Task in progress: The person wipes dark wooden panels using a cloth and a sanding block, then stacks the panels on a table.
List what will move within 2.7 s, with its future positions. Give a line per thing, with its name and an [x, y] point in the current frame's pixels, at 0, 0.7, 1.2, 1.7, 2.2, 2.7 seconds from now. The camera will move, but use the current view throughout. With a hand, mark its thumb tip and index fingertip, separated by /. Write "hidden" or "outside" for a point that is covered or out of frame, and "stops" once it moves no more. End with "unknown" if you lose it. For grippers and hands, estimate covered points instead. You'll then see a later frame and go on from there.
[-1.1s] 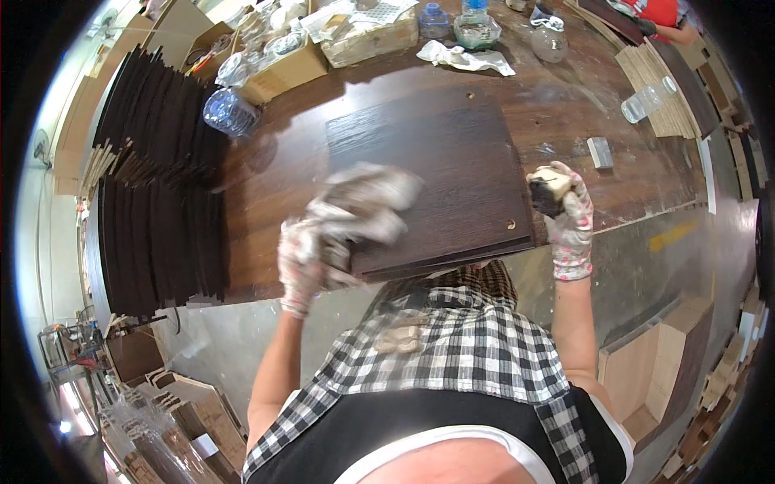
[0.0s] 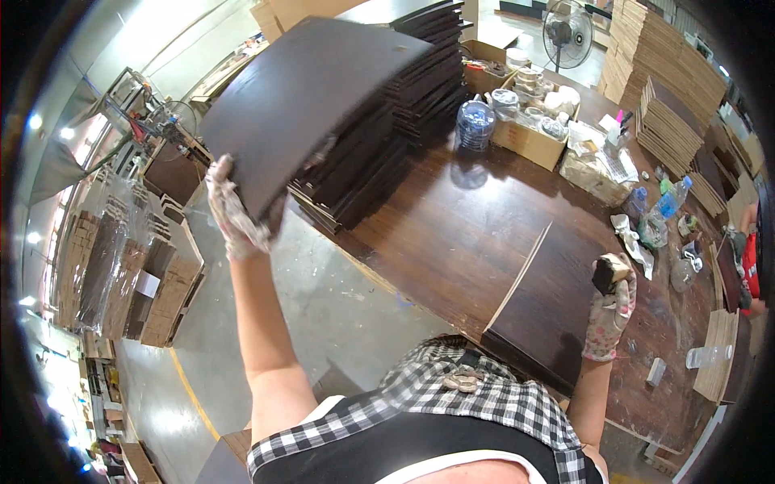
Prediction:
dark wooden panel: [309, 97] [275, 87] stops
stained wiping cloth: [274, 215] [241, 163] [303, 223] [287, 184] [371, 189] [535, 265]
small sanding block: [609, 272] [592, 274] [588, 276] [583, 272] [591, 285] [629, 331]
left hand: [224, 161]/[244, 149] [221, 125]/[227, 135] [252, 210]/[264, 183] [257, 156]/[238, 131] [360, 180]/[356, 140] [563, 312]/[577, 279]
right hand: [622, 283]/[624, 261] [605, 278]/[603, 260] [596, 279]/[595, 263] [594, 274]/[591, 258] [601, 287]/[602, 271] [637, 337]/[644, 321]

